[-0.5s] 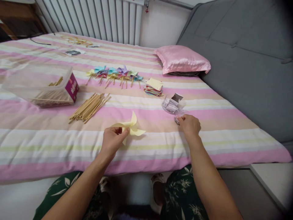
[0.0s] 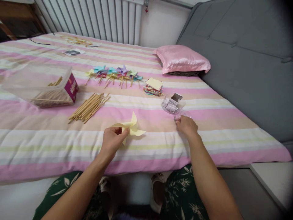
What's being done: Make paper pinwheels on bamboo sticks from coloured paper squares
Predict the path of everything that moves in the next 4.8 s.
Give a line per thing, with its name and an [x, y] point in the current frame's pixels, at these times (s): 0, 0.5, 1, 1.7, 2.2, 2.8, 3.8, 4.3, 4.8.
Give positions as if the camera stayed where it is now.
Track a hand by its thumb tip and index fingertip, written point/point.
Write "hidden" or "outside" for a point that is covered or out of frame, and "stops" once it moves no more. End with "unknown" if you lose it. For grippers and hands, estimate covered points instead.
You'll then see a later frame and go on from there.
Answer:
pale yellow paper pinwheel: [130, 128] [130, 128] [130, 128] [129, 130] [129, 130] [130, 130] [130, 129] [135, 130] [136, 130]
left hand: [129, 130]/[128, 135] [129, 130]/[128, 133] [129, 131]/[128, 134] [127, 132]/[125, 136] [128, 132]/[125, 137] [128, 132]/[125, 138] [131, 130]/[128, 135] [136, 132]/[126, 141] [136, 134]/[130, 142]
right hand: [178, 121]/[178, 121] [180, 115]/[179, 116] [182, 115]/[181, 114] [154, 127]/[152, 118] [156, 121]/[153, 118] [155, 120]/[152, 121] [151, 121]/[150, 121] [138, 135]/[136, 134] [137, 136]/[136, 135]

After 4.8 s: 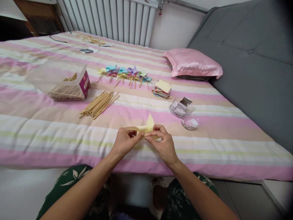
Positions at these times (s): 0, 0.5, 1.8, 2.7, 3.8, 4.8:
left hand: [145, 134]/[138, 141] [147, 134]/[141, 140] [145, 135]/[146, 135] [145, 134]/[143, 138] [147, 135]/[146, 140] [147, 138]/[143, 142]
right hand: [146, 136]/[145, 135] [147, 135]/[146, 134] [149, 135]/[154, 128] [147, 135]/[145, 132] [148, 133]/[145, 130] [146, 136]/[146, 136]

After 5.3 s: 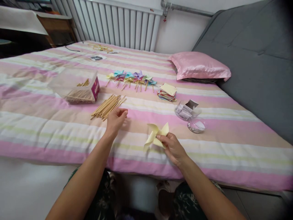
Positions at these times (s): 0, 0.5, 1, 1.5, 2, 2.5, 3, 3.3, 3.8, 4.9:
pale yellow paper pinwheel: [157, 135] [154, 138] [156, 137] [169, 127] [168, 129] [160, 143] [157, 140] [157, 138] stops
thin bamboo stick: hidden hidden [123, 109] [138, 129] [139, 128] [144, 130] [143, 129] [142, 131] stops
left hand: [128, 111]/[128, 110] [116, 109]/[116, 109] [121, 111]/[121, 111] [143, 130]/[142, 127] [146, 127]/[147, 127] [148, 131]/[151, 130] [144, 131]/[149, 129] [145, 132]/[150, 130] [142, 132]/[150, 130] [143, 134]/[150, 133]
right hand: [156, 136]/[155, 135] [154, 138]/[153, 138] [155, 137]/[155, 138] [170, 128]/[172, 130] [169, 129]/[167, 126] [162, 141]/[161, 140] [165, 139]/[161, 137] [166, 139]/[161, 136] [165, 139]/[162, 136] [166, 138]/[165, 137]

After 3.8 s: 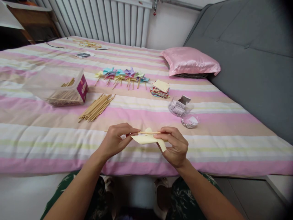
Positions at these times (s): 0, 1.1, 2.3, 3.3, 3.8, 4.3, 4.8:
pale yellow paper pinwheel: [149, 138] [150, 138] [147, 138] [149, 139] [150, 119] [140, 108] [149, 103]
small metal thumbtack: hidden hidden hidden hidden [150, 119] [140, 108] [149, 103]
thin bamboo stick: [134, 132] [134, 134] [133, 134] [131, 135] [137, 128] [140, 134] [146, 130]
left hand: [133, 133]/[142, 131] [134, 135]/[142, 134] [132, 135]/[140, 134] [134, 136]/[142, 136] [137, 131]/[141, 128] [144, 130]/[142, 129] [151, 136]/[150, 135]
right hand: [158, 139]/[154, 136] [159, 138]/[157, 138] [156, 138]/[155, 135] [157, 137]/[155, 138] [167, 127]/[178, 114] [136, 149]/[136, 151] [142, 139]/[141, 147]

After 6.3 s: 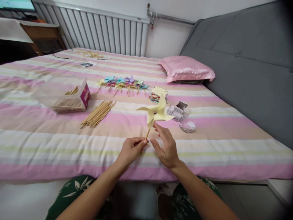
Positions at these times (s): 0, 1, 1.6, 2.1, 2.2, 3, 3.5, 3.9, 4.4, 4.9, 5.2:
pale yellow paper pinwheel: [155, 112] [163, 118] [164, 118] [171, 124] [172, 124] [171, 124] [162, 118] [164, 120] [152, 106] [160, 113] [162, 112]
small metal thumbtack: [155, 112] [163, 118] [164, 118] [170, 124] [171, 125] [165, 120] [161, 117] [163, 120] hidden hidden hidden
thin bamboo stick: [148, 134] [153, 140] [154, 139] [157, 143] [157, 143] [157, 143] [152, 139] [154, 140] [145, 127] [154, 130] [156, 128]
left hand: [150, 140]/[149, 147] [154, 147]/[156, 150] [154, 147]/[156, 150] [154, 150]/[157, 154] [154, 150]/[157, 154] [154, 150]/[157, 154] [152, 146]/[154, 150] [154, 148]/[155, 151] [148, 139]/[146, 140] [151, 143]/[148, 145] [152, 144]/[150, 146]
right hand: [152, 139]/[155, 123] [183, 126]/[174, 118] [173, 128]/[167, 130] [172, 126]/[173, 121] [172, 125]/[173, 122] [171, 125]/[171, 124] [181, 123]/[183, 112] [182, 123]/[178, 114] [157, 132]/[153, 132] [149, 140]/[148, 138] [150, 138]/[150, 139]

